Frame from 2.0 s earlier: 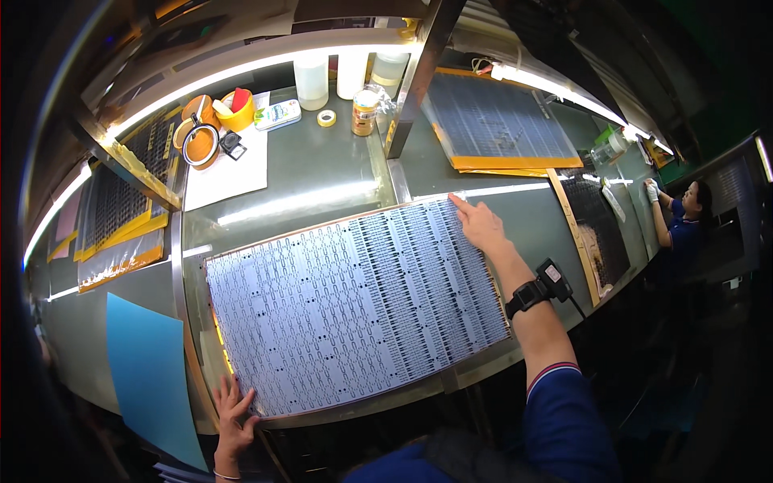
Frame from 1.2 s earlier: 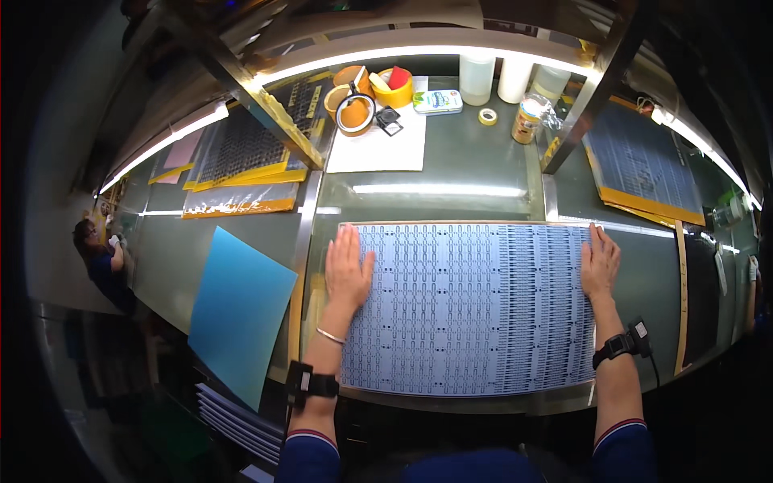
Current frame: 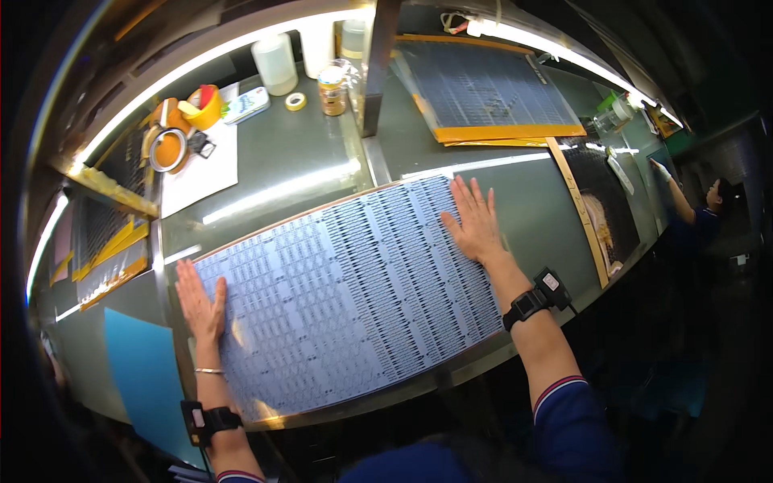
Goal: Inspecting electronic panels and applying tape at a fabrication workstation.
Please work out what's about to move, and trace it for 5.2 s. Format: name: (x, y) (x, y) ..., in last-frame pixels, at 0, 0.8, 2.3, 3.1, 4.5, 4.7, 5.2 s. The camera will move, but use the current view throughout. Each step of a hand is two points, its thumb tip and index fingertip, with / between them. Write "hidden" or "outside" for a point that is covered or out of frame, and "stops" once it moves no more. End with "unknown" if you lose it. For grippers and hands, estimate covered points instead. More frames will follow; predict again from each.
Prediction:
large panel with black circuit pattern: (344, 302) (359, 350) hidden hidden hidden hidden hidden
panel with one blue and one white side: (145, 380) (145, 380) (145, 380) (136, 413) (227, 367) (234, 372) (267, 414)
clear film with rows of black marks: hidden hidden hidden hidden (221, 392) (228, 397) (255, 354)
left hand: (215, 280)/(186, 261) (307, 446)/(277, 418) unknown
right hand: (445, 216)/(459, 185) (510, 353)/(521, 331) outside/(494, 450) (318, 430)/(278, 395) (314, 445)/(300, 423) (314, 441)/(315, 432) (287, 305)/(295, 309)

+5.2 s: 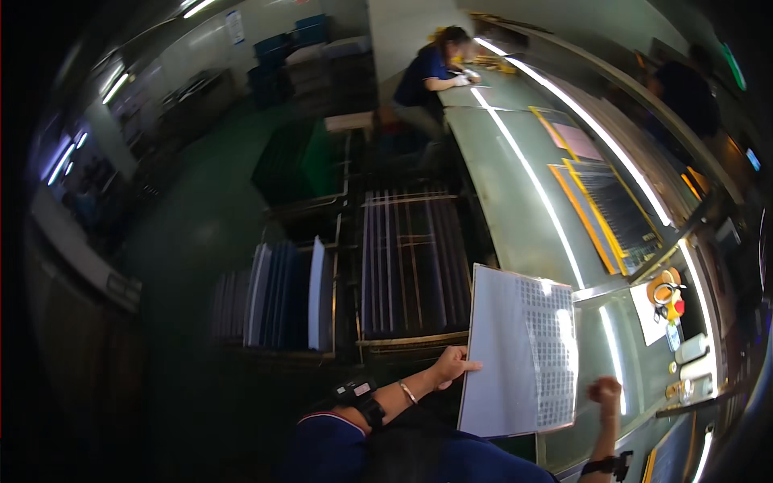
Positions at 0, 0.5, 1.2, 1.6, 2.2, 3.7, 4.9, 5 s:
panel with one blue and one white side: (519, 353) (492, 342) (313, 229) (250, 256) (289, 277) (330, 279) hidden hidden
clear film with rows of black marks: (556, 350) (600, 364) (591, 360) (597, 365) (595, 374) (576, 418) (569, 409) (566, 411)
pale blue-white copper-edged panel: hidden hidden hidden hidden hidden (361, 181) (574, 401) (574, 404)
left hand: (482, 364)/(485, 359) (460, 356)/(465, 350) (304, 279)/(307, 281) (241, 276)/(243, 265) (277, 283)/(281, 279) (301, 223)/(307, 216) (528, 348)/(519, 357) (524, 359)/(517, 360)
right hand: (599, 382)/(594, 387) (652, 408)/(649, 413) (614, 396)/(612, 403) (606, 394)/(605, 400) (602, 402)/(600, 408) (585, 482)/outside outside/(522, 481) outside/(522, 481)

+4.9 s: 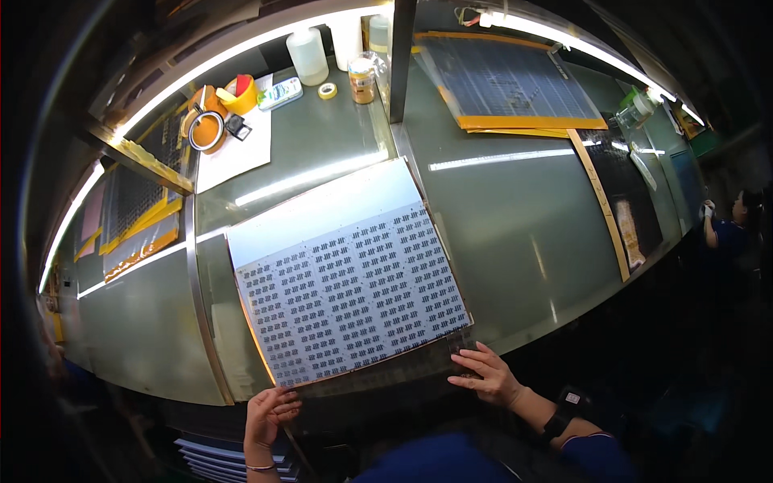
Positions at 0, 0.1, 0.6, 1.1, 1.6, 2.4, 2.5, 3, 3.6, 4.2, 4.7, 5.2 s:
clear film with rows of black marks: (350, 308) (352, 310) (320, 300) (322, 282) (327, 282) (326, 280) (330, 277) (334, 278) (346, 280) (333, 274) (343, 271) (352, 270)
left hand: (268, 389)/(283, 388) (281, 395)/(287, 392) (254, 393)/(256, 383) (286, 372)/(277, 348) (296, 383)/(280, 344) (297, 381)/(281, 342) (299, 380)/(284, 341) (297, 390)/(283, 352) unknown
right hand: (471, 377)/(451, 380) (471, 380)/(451, 381) (489, 314)/(508, 276) (456, 249)/(452, 236) (461, 245)/(458, 232) (464, 243)/(460, 232) (467, 244)/(464, 232) (412, 179)/(411, 159) (411, 179)/(411, 163) (400, 187)/(414, 160) (398, 202)/(414, 170) (451, 334)/(450, 277)

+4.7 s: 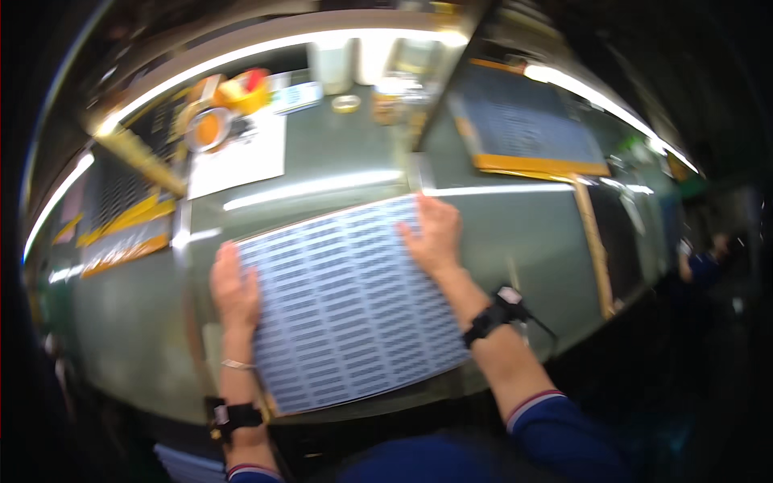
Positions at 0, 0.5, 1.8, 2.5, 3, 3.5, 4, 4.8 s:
clear film with rows of black marks: (350, 302) (359, 301) (350, 302) (376, 336) (287, 318) hidden hidden hidden
pale blue-white copper-edged panel: (350, 302) (353, 299) (347, 297) (376, 334) (291, 310) hidden hidden hidden
dark teal panel with grid pattern: hidden (598, 50) (598, 50) (598, 50) (598, 50) (598, 50) (598, 50) (517, 338)
left hand: (251, 270)/(235, 245) (234, 264)/(224, 245) (302, 411)/(274, 383) (286, 400)/(282, 384) (180, 368)/(159, 357) unknown
right hand: (405, 232)/(424, 202) (447, 363)/(451, 310) (434, 352)/(450, 318) (491, 347)/(483, 345) unknown

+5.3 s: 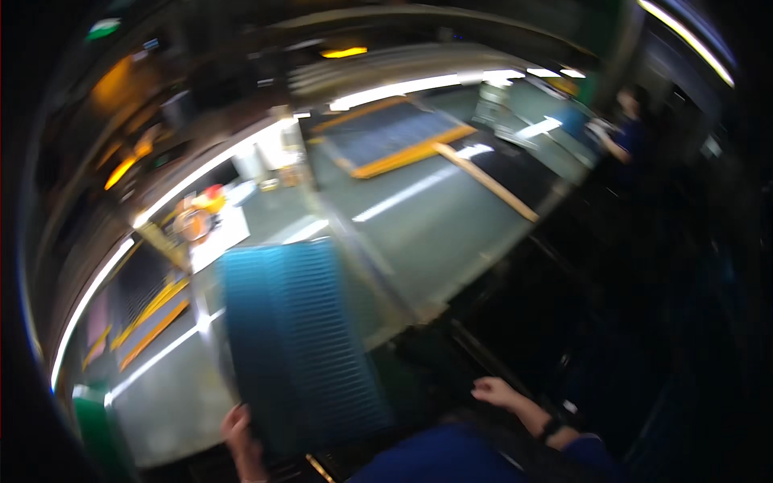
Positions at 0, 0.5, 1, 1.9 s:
dark teal panel with grid pattern: (296, 344) (227, 342) (232, 317) (230, 361)
plain dark blue panel: hidden hidden (548, 310) (595, 263)
left hand: (250, 409)/(248, 402) (208, 412)/(197, 412) (299, 407)/(275, 381) (319, 409)/(315, 403)
right hand: (470, 395)/(473, 385) (530, 335)/(532, 333) (527, 310)/(534, 310) (648, 275)/(637, 274)

